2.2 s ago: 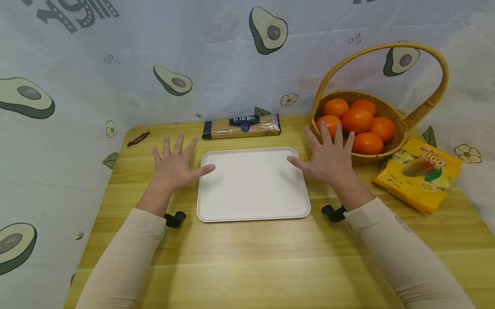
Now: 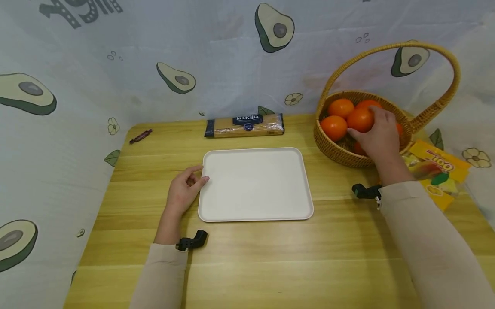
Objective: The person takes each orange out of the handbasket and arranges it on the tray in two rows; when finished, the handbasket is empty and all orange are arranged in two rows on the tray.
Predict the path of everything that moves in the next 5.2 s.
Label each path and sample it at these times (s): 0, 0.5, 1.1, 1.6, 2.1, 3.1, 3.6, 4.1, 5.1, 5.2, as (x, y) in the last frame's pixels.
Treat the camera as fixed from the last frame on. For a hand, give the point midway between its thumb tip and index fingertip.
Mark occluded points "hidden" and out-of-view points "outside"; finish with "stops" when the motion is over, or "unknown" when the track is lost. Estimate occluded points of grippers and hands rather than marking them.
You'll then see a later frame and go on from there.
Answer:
orange: (360, 121) (360, 121) (367, 114) (338, 125) (286, 150) (217, 159) (211, 156) stops
right hand: (371, 116) (373, 116) (378, 109) (349, 121) (294, 148) (223, 154) (218, 150) (219, 149) (306, 152) (325, 146)

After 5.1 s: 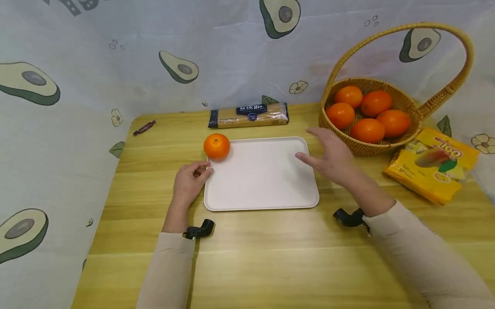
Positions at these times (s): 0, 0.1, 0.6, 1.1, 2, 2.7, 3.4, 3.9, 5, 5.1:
orange: (394, 123) (394, 123) (394, 123) (392, 121) (389, 122) (396, 107) (344, 117) (306, 140) (260, 143) (259, 144)
right hand: (312, 141) (331, 135) (399, 113) (400, 117) (398, 120) (402, 105) (353, 123) (316, 147) (269, 144) (268, 145)

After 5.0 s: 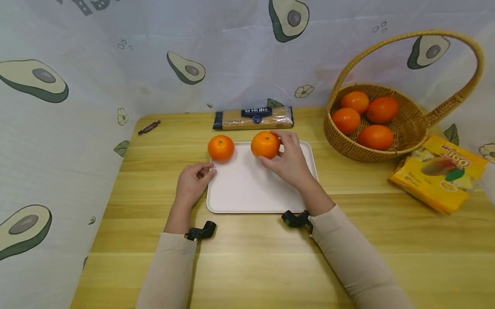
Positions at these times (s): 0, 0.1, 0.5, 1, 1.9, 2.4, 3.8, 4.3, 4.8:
right hand: (274, 147) (273, 148) (273, 148) (273, 147) (276, 143) (305, 128) (388, 123) (392, 122) (384, 127)

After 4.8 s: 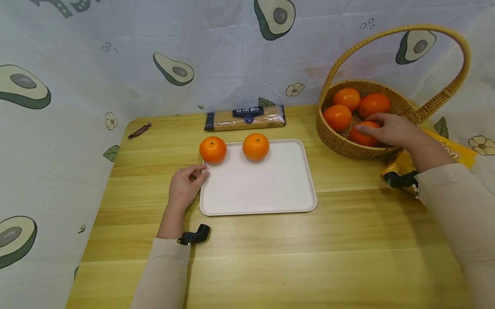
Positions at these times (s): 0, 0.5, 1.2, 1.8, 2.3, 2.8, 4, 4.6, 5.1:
orange: (367, 134) (367, 130) (337, 118) (297, 140) (294, 145) stops
right hand: (374, 123) (377, 117) (345, 112) (304, 137) (300, 142) (301, 143) (326, 125) (373, 105) (380, 105)

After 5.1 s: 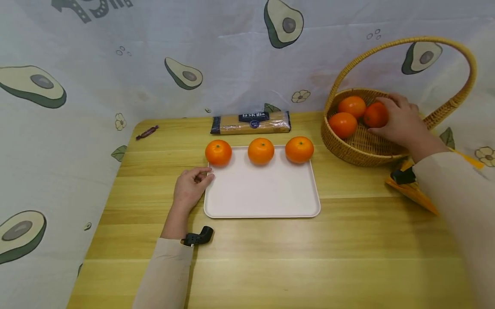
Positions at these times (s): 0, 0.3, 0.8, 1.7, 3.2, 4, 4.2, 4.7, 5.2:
orange: (377, 115) (375, 115) (376, 115) (384, 102) (237, 214) (215, 202) stops
right hand: (386, 112) (385, 113) (389, 114) (394, 100) (245, 214) (222, 202) (223, 202) (224, 200) (245, 173)

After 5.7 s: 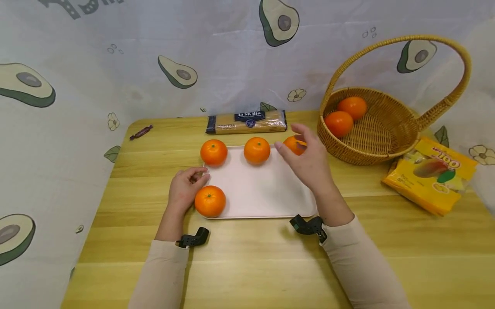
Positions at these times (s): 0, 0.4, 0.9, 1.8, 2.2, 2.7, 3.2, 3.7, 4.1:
orange: (339, 124) (339, 124) (338, 124) (337, 123) (338, 123) (339, 122) (353, 113) (347, 125) (322, 154)
right hand: (293, 133) (346, 111) (365, 109) (354, 109) (355, 110) (356, 107) (370, 101) (360, 120) (332, 154)

